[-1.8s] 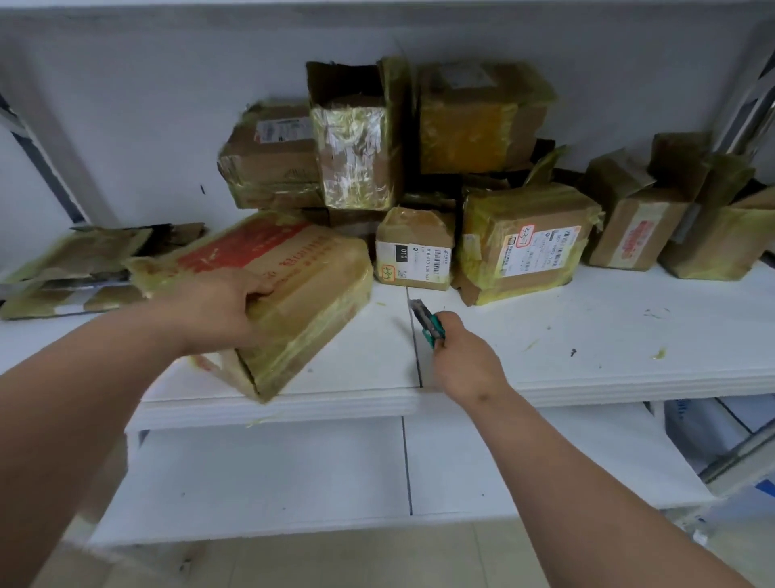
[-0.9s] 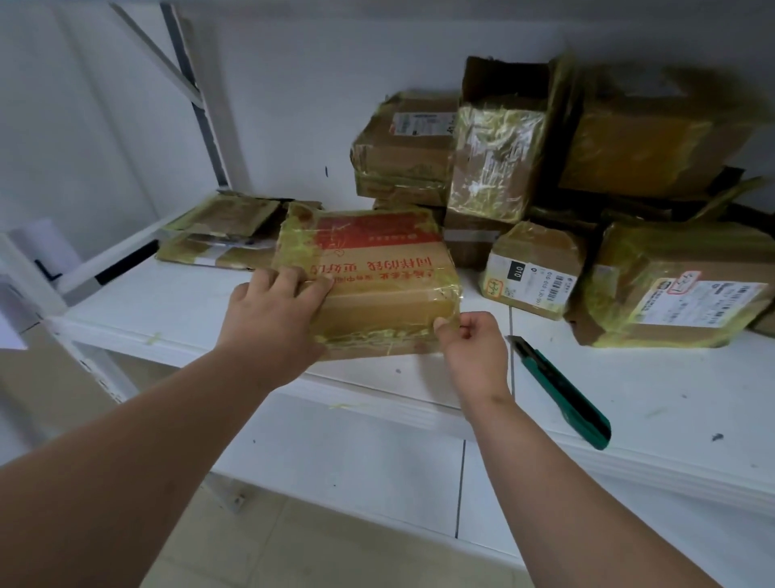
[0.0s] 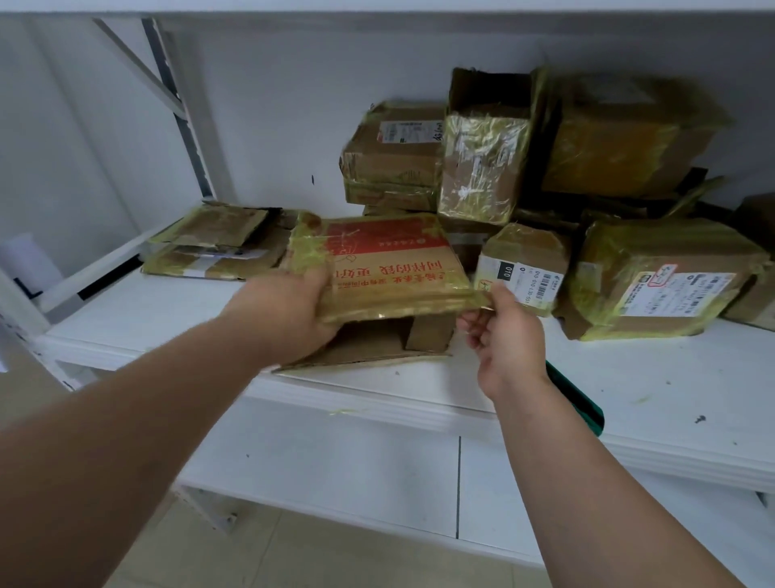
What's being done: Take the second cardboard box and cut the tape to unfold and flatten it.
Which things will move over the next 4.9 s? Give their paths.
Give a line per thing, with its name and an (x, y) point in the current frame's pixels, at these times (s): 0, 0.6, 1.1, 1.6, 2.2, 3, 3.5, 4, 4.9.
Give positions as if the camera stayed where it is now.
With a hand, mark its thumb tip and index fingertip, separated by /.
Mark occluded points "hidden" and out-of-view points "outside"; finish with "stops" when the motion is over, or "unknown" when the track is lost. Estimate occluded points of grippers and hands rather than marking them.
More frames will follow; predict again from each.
cardboard box with red print: (378, 279) (367, 278) (360, 286) (360, 272) (360, 281) (365, 328) (360, 329) (358, 332) (356, 335)
left hand: (344, 317)/(333, 265) (325, 264)/(292, 261) (301, 245)/(252, 246) (320, 298)/(280, 196) (287, 284)/(281, 191) (326, 350)/(327, 332) (342, 350)/(328, 321) (342, 318)/(337, 317) (343, 321)/(330, 284)
right hand: (490, 289)/(472, 295) (395, 300)/(471, 280) (457, 293)/(465, 272) (463, 286)/(458, 271) (457, 294)/(452, 279) (467, 354)/(478, 329) (401, 347)/(420, 329) (383, 338)/(403, 313) (380, 306)/(394, 281)

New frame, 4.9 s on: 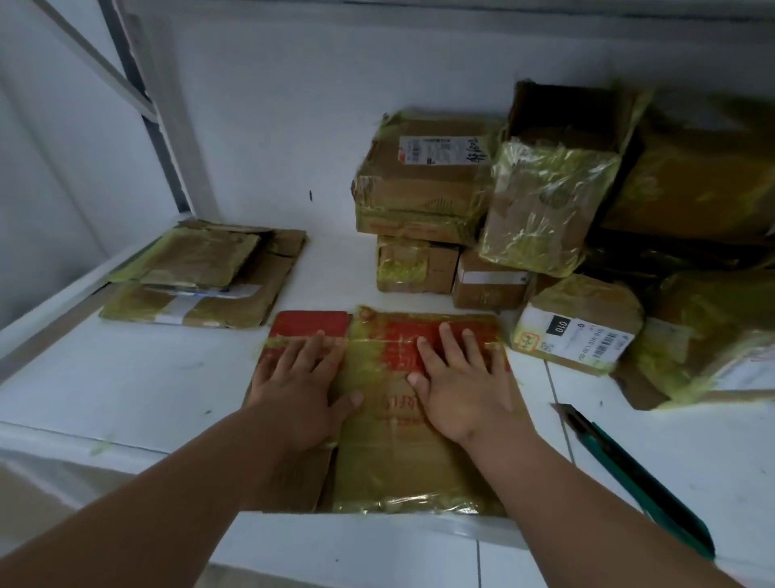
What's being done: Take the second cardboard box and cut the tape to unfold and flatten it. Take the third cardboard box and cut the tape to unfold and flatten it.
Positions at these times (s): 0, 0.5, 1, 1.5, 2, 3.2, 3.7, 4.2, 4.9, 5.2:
cardboard box with red print: (378, 406) (383, 409) (380, 404) (367, 429) (304, 379) (246, 265) (242, 287) (206, 271) (212, 267) (212, 267)
yellow-taped cardboard box with shipping label: (555, 184) (555, 184) (555, 184) (555, 184) (555, 184) (555, 184) (555, 184) (555, 184) (542, 190) (569, 193)
left hand: (364, 393)/(343, 337) (346, 440)/(331, 373) (314, 417)/(296, 364) (274, 449)/(224, 397) (165, 377)/(123, 307) (120, 271)/(127, 254) (181, 333)/(178, 289) (269, 282)/(276, 247) (497, 244)/(469, 189) (525, 238)/(512, 182)
right hand: (408, 370)/(421, 332) (383, 447)/(414, 392) (430, 435)/(482, 392) (490, 438)/(496, 430) (432, 411)/(418, 382) (216, 328)/(186, 347) (216, 359)/(230, 322) (352, 319)/(349, 297) (543, 259)/(598, 203) (566, 268)/(600, 203)

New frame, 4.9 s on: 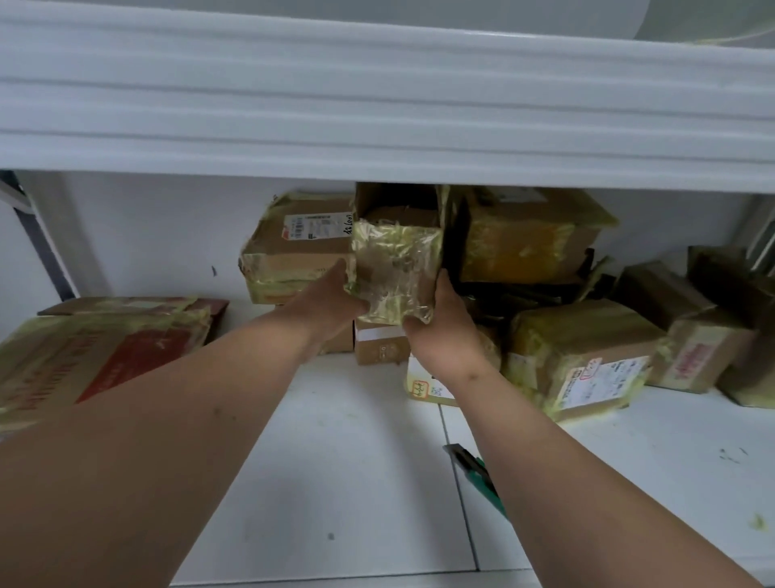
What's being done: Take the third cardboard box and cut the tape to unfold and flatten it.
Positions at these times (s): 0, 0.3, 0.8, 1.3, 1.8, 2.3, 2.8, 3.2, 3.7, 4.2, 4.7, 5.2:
green utility knife: (481, 479) (481, 479) (481, 479) (481, 479) (481, 479) (481, 472) (484, 493) (464, 457) (454, 446) (452, 433) (450, 430) (448, 477)
yellow-taped cardboard box with shipping label: (397, 257) (414, 260) (421, 286) (317, 440) (294, 516) (347, 480) (357, 480) (356, 468) (347, 467) (346, 464) (346, 459) (349, 458)
left hand: (366, 306)/(342, 259) (385, 299)/(372, 253) (366, 332)/(367, 266) outside/(344, 439) (325, 559)/(333, 462) (388, 503)/(375, 431) (409, 482)/(374, 419) (404, 447)/(373, 397) (401, 435)/(368, 397) (399, 420)/(366, 395) (404, 405)/(376, 393) (404, 410)/(376, 398)
right hand: (405, 315)/(444, 264) (418, 322)/(439, 265) (407, 359)/(450, 309) (354, 553)/(414, 441) (363, 525)/(385, 488) (519, 519)/(513, 482) (546, 544)/(528, 497) (489, 489)/(481, 476) (483, 473)/(471, 444) (482, 467)/(472, 428) (483, 463)/(477, 434) (489, 512)/(475, 499)

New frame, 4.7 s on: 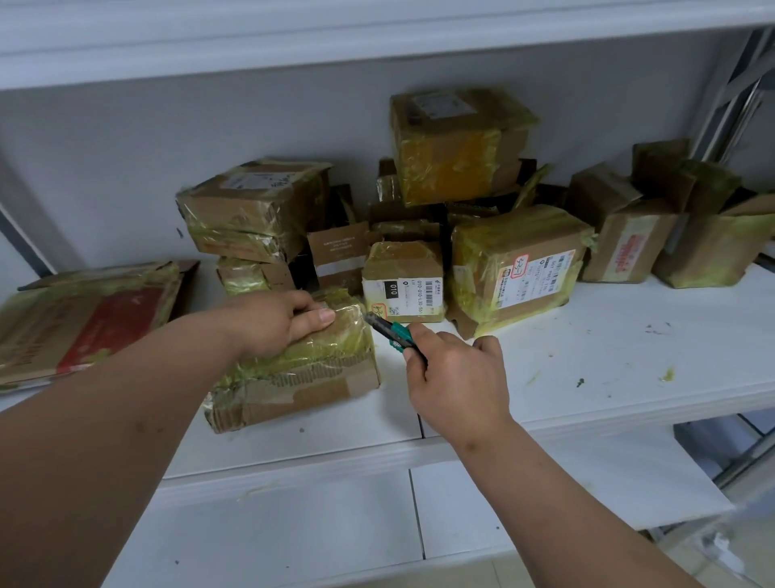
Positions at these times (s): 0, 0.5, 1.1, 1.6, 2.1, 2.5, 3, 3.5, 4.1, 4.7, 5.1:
green utility knife: (400, 337) (405, 377) (419, 389) (408, 414) (386, 415) (348, 451) (365, 436) (355, 481) (419, 433) (388, 417) (391, 443)
yellow-taped cardboard box with shipping label: (294, 360) (295, 359) (308, 352) (313, 350) (312, 352) (311, 349) (298, 341) (297, 340) (304, 346) stops
left hand: (336, 309)/(324, 310) (336, 313)/(323, 313) (359, 314)/(329, 293) (331, 355)/(320, 315) (332, 357)/(320, 316) (330, 355)/(319, 313) (278, 405)/(306, 331) (300, 385)/(314, 326) (342, 371)/(335, 317) (342, 369)/(335, 317) (359, 364)/(331, 322)
right hand: (414, 351)/(411, 330) (421, 388)/(416, 384) (410, 378)/(413, 384) (404, 381)/(400, 355) (388, 385)/(375, 372) (342, 419)/(326, 407) (345, 399)/(340, 373) (334, 450)/(315, 411) (407, 431)/(396, 381) (395, 433)/(379, 382) (404, 458)/(381, 434)

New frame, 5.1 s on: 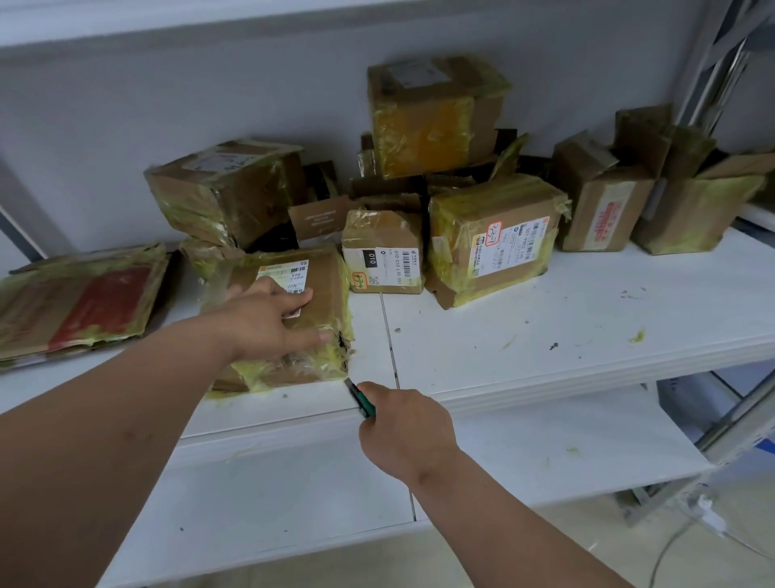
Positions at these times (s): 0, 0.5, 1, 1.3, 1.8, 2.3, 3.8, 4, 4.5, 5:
green utility knife: (363, 401) (401, 355) (401, 336) (355, 346) (374, 333) (413, 360) stops
yellow-taped cardboard box with shipping label: (281, 318) (293, 320) (256, 318) (256, 319) (255, 317) (257, 314) (265, 310) (268, 314) (253, 312) (249, 315)
small cardboard box with black 010 label: (383, 252) (383, 252) (383, 252) (364, 284) (367, 261) stops
left hand: (334, 330)/(311, 293) (287, 355)/(301, 306) (214, 343)/(240, 304) (231, 337)/(238, 314) (227, 345)/(230, 313) (244, 370)/(229, 316) (254, 339)/(192, 292) (225, 347)/(189, 287) (195, 363)/(187, 265) (198, 357)/(155, 257)
right hand: (379, 417)/(360, 397) (411, 360)/(412, 336) (433, 342)/(423, 324) (389, 349)/(372, 329) (412, 337)/(402, 331) (342, 346)/(334, 309) (340, 314)/(336, 294) (336, 320)/(328, 305) (329, 302)/(326, 308) (327, 303)/(326, 317)

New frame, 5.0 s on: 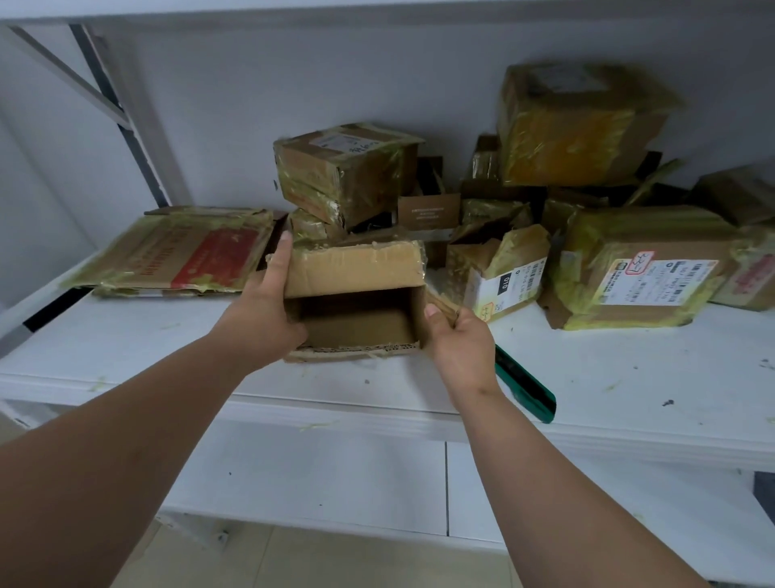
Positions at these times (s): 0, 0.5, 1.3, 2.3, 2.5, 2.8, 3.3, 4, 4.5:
yellow-taped cardboard box with shipping label: (357, 297) (372, 288) (395, 289) (372, 303) (367, 310) (350, 313) (367, 312) (362, 331) (337, 355)
left hand: (303, 326)/(288, 225) (353, 301)/(317, 215) (363, 302)/(346, 264) (337, 299)/(318, 259) (332, 306)/(319, 264) (326, 299)/(287, 251) (299, 326)/(322, 222) (306, 358)/(345, 333) (340, 368)/(330, 326)
right hand: (432, 301)/(430, 316) (445, 306)/(480, 264) (336, 359)/(354, 350) (391, 352)/(400, 326) (415, 315)/(465, 274) (431, 304)/(425, 315) (450, 314)/(445, 309) (430, 340)/(420, 337) (423, 366)/(430, 315)

